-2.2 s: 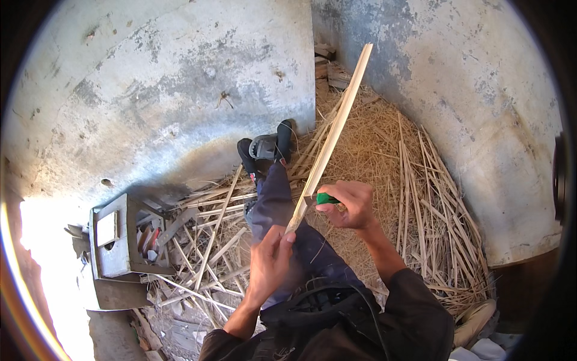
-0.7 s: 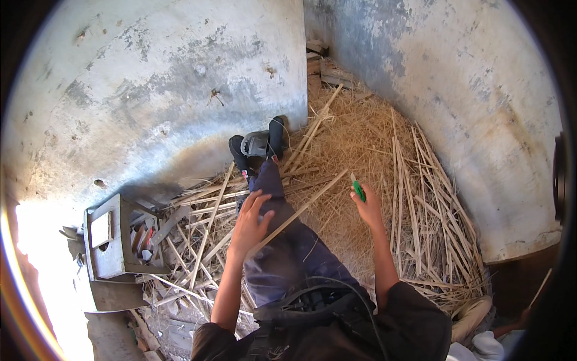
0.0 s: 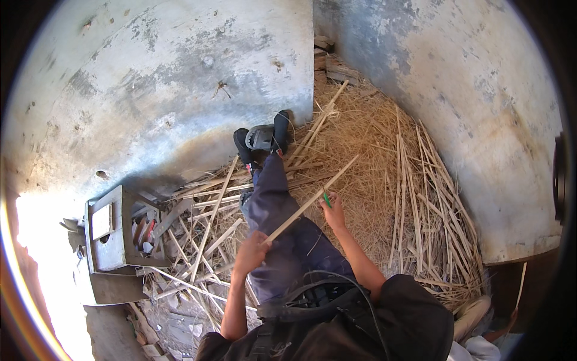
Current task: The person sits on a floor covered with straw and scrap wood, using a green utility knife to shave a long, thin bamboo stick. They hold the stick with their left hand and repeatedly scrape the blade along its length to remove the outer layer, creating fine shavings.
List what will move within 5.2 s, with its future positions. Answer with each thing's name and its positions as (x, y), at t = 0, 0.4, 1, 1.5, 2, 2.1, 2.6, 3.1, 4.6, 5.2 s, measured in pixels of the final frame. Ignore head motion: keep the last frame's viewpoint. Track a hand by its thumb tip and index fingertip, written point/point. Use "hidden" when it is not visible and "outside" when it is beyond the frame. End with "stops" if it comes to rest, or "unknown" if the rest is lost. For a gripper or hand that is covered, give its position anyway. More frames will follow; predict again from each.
long thin bamboo stick: (312, 200) (339, 167) (359, 146) (358, 143) (354, 132) (340, 117) (346, 113) (223, 71) (321, 108) (327, 108)
green utility knife: (326, 199) (349, 183) (365, 181) (361, 187) (358, 193) (355, 193) (352, 176) (333, 154) (312, 183) (316, 185)
left hand: (270, 243)/(265, 240) (275, 244)/(271, 239) (280, 248)/(287, 254) (277, 249)/(285, 254) (285, 237)/(293, 241) (279, 232)/(288, 237) (282, 232)/(295, 237) (269, 208)/(259, 193) (282, 210)/(283, 206) (282, 210)/(295, 216)
right hand: (320, 198)/(328, 194) (339, 178)/(331, 176) (342, 178)/(338, 170) (341, 184)/(337, 174) (344, 191)/(334, 188) (341, 189)/(331, 185) (330, 172)/(326, 157) (313, 147)/(310, 135) (301, 194)/(304, 177) (304, 194)/(308, 175)

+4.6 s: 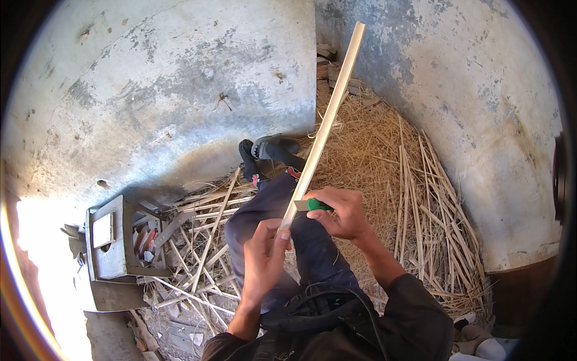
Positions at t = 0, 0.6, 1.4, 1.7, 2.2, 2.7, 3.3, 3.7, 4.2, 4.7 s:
long thin bamboo stick: (326, 126) (332, 127) (322, 139) (329, 166) (327, 177) (327, 196) (333, 199) (337, 202) (334, 192) (336, 146)
green utility knife: (316, 205) (320, 207) (315, 207) (359, 159) (363, 152) (379, 137) (386, 139) (384, 142) (365, 167) (326, 231)
left hand: (285, 231)/(286, 227) (285, 232)/(298, 238) (278, 237)/(289, 243) (283, 253)/(292, 259) (281, 265)/(289, 270) (281, 279)/(288, 285) (283, 285)/(290, 290) (285, 286)/(293, 289) (288, 280)/(291, 280) (290, 256)/(289, 250)
right hand: (304, 216)/(308, 198) (307, 216)/(311, 197) (306, 214)/(310, 197) (347, 159)/(351, 151) (353, 153)/(355, 145) (370, 135)/(370, 130) (379, 134)/(374, 130) (384, 141)/(371, 139) (363, 172)/(352, 168) (313, 240)/(317, 223)

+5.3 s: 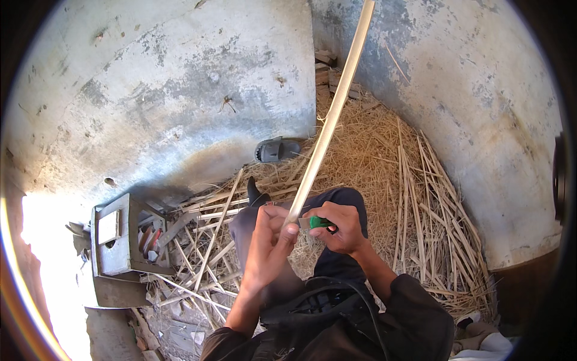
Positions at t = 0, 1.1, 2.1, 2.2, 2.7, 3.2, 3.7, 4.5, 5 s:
long thin bamboo stick: (334, 113) (323, 118) (326, 148) (326, 145) (332, 151) (332, 172) (325, 178) (315, 130) (321, 138)
green utility knife: (318, 222) (315, 208) (344, 168) (341, 170) (344, 166) (366, 146) (367, 131) (314, 189) (336, 170)
left hand: (294, 223)/(287, 216) (282, 220)/(281, 221) (281, 240)/(287, 235) (283, 240)/(290, 241) (282, 239)/(288, 244) (280, 259)/(285, 266) (276, 258)/(281, 263) (278, 222)/(283, 221) (280, 230)/(287, 236)
right hand: (306, 232)/(309, 215) (305, 215)/(307, 198) (331, 171)/(335, 159) (328, 175)/(330, 163) (329, 172)/(332, 159) (357, 145)/(358, 135) (364, 134)/(358, 129) (302, 194)/(308, 183) (324, 172)/(328, 164)

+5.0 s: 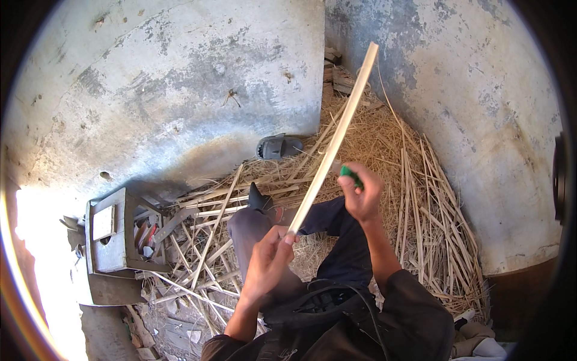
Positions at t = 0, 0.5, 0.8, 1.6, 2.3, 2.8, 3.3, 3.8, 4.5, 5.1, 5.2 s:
long thin bamboo stick: (336, 141) (326, 130) (325, 122) (346, 160) (333, 134) (328, 141) (331, 164) (332, 163) (331, 172) (330, 192) (324, 228)
green utility knife: (350, 175) (328, 199) (313, 212) (373, 151) (320, 204) (324, 196) (358, 161) (353, 165) (347, 174) (370, 156) (389, 141)
left hand: (290, 236)/(297, 241) (288, 235)/(292, 241) (286, 230)/(290, 238) (296, 248)/(292, 251) (291, 235)/(288, 240) (288, 237)/(285, 249) (289, 251)/(285, 256) (292, 251)/(282, 242) (309, 214)/(312, 208) (307, 236)/(311, 231) (306, 249)/(310, 243)
right hand: (338, 176)/(341, 168) (319, 202)/(323, 193) (300, 221)/(306, 205) (363, 152)/(362, 150) (308, 211)/(314, 196) (313, 202)/(318, 190) (346, 162)/(348, 158) (346, 167)/(342, 161) (335, 180)/(338, 169) (362, 162)/(359, 154) (385, 144)/(377, 139)

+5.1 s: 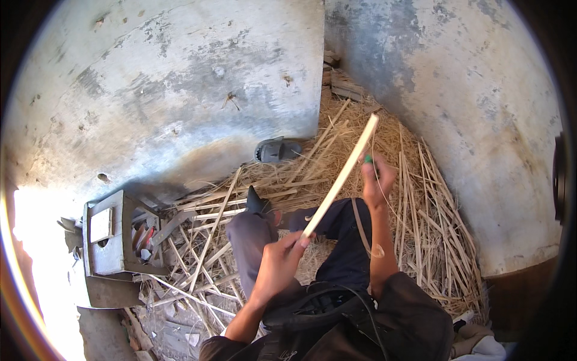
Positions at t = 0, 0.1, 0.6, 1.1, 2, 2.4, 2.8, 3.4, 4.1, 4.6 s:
long thin bamboo stick: (330, 197) (324, 233) (313, 197) (317, 196) (314, 198) (311, 206) (310, 218) (308, 223) (301, 208) (304, 198)
green utility knife: (370, 161) (388, 145) (344, 182) (337, 194) (337, 193) (342, 186) (356, 166) (361, 156) (343, 167) (317, 207)
left hand: (306, 240)/(310, 235) (306, 253)/(310, 247) (297, 237)/(301, 233) (300, 236)/(303, 230) (301, 238)/(301, 233) (300, 240)/(300, 237) (298, 250)/(298, 247) (296, 253)/(297, 249) (286, 242)/(289, 241) (289, 233)/(286, 233)
right hand: (361, 166)/(359, 158) (385, 149)/(377, 143) (332, 186)/(335, 177) (321, 202)/(325, 187) (322, 199)/(326, 183) (327, 192)/(330, 180) (343, 169)/(345, 160) (350, 158)/(351, 155) (341, 168)/(332, 158) (307, 212)/(310, 201)

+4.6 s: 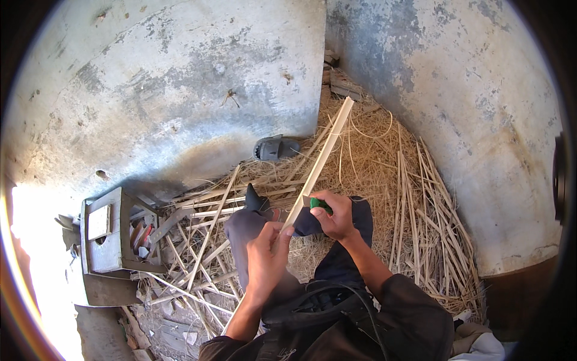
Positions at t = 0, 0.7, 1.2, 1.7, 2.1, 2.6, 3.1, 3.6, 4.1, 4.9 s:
long thin bamboo stick: (305, 194) (309, 189) (305, 197) (296, 186) (301, 187) (301, 191) (302, 213) (303, 213) (302, 218) (291, 223)
green utility knife: (317, 204) (322, 202) (355, 172) (309, 214) (308, 214) (310, 213) (347, 166) (343, 173) (348, 167) (346, 162)
left hand: (289, 229)/(286, 229) (290, 229)/(291, 235) (287, 245)/(289, 248) (283, 225)/(288, 234) (284, 226)/(289, 234) (283, 228)/(287, 239) (285, 245)/(287, 258) (290, 247)/(281, 257) (289, 249)/(282, 261) (284, 249)/(276, 245)
right hand: (308, 208)/(311, 198) (312, 207)/(319, 195) (347, 172)/(346, 169) (298, 224)/(303, 209) (297, 225)/(300, 208) (299, 220)/(304, 207) (338, 167)/(338, 162) (333, 176)/(333, 171) (339, 164)/(341, 160) (346, 149)/(341, 160)

